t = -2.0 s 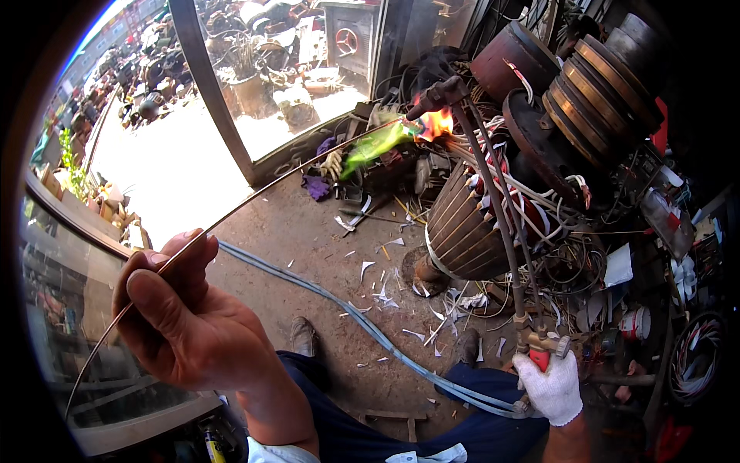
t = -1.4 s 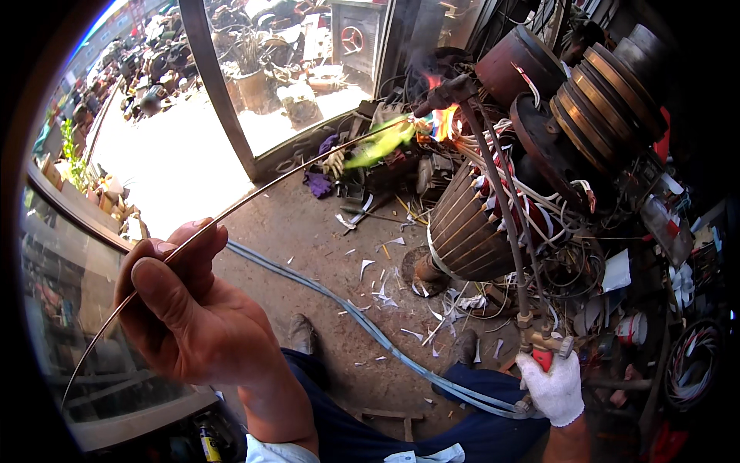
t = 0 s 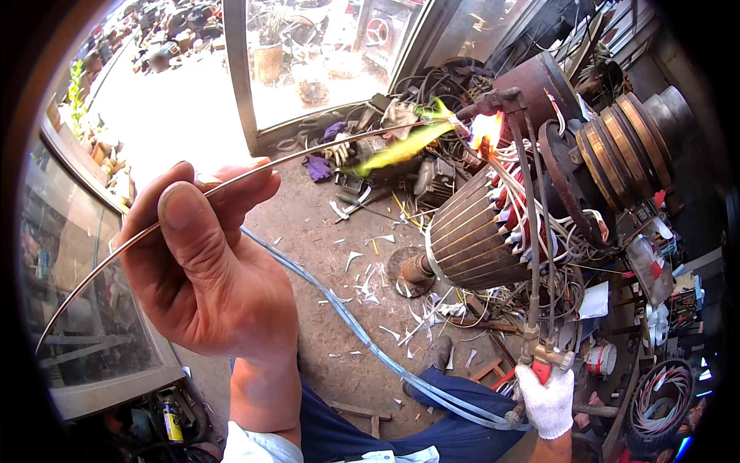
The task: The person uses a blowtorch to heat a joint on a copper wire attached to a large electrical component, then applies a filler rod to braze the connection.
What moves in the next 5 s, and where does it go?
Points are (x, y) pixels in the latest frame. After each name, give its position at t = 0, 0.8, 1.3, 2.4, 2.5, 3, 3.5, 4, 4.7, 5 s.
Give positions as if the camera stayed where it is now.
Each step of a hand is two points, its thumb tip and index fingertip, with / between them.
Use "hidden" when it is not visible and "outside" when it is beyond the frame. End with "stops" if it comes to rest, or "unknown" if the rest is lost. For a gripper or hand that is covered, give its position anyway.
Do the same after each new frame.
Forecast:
metal gas blowtorch: (535, 257) (534, 258) (533, 262) (519, 252) (518, 255) (515, 262) (512, 259) (555, 232) (483, 205) (463, 189)
thin copper filler rod: (225, 184) (228, 188) (231, 194) (259, 184) (266, 181) (272, 190) (266, 181) (243, 192) (241, 154) (245, 80)
left hand: (158, 215)/(176, 159) (167, 213)/(184, 158) (175, 218)/(191, 161) (158, 234)/(173, 179) (175, 224)/(191, 169) (207, 221)/(216, 167) (187, 217)/(194, 168) (163, 230)/(179, 187) (103, 207)/(133, 162) (106, 95)/(136, 70)
right hand: (520, 370)/(532, 359) (517, 373)/(534, 356) (516, 374)/(529, 359) (509, 373)/(513, 369) (507, 373)/(512, 369) (505, 374)/(511, 365) (504, 374)/(509, 367) (508, 379)/(517, 363) (491, 333)/(489, 312) (496, 311)/(492, 285)

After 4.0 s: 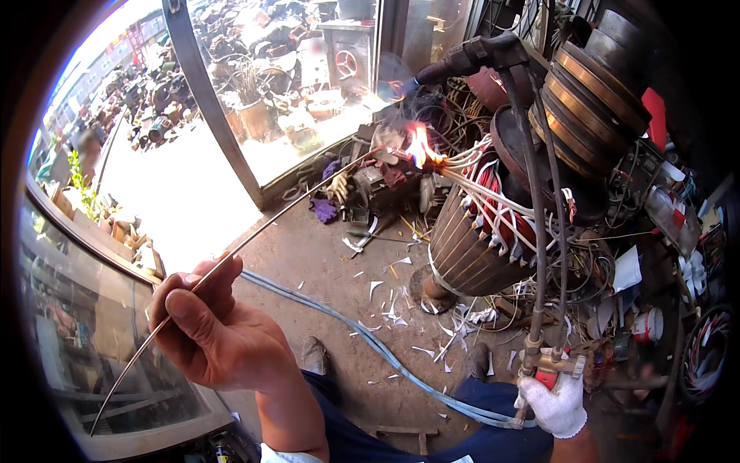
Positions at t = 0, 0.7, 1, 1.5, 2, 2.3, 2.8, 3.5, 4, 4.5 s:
metal gas blowtorch: (541, 220) (467, 212) (440, 203) (527, 203) (539, 257) (540, 265) (545, 263) (548, 262) (557, 256) (534, 267)
thin copper filler rod: (212, 272) (222, 231) (214, 165) (164, 126) (180, 34) (210, 56) (212, 66) (209, 73) (223, 65) (221, 94)
left hand: (165, 307)/(170, 277) (127, 294)/(140, 261) (106, 213)/(122, 190) unknown
right hand: (520, 383)/(528, 365) (494, 339)/(491, 318) (483, 320)/(479, 293) (643, 303)/(622, 301) (671, 322)/(654, 331) (669, 322)/(652, 329) (670, 321)/(658, 335) (675, 326)/(657, 336) (676, 337)/(658, 346) (667, 336)/(650, 351)

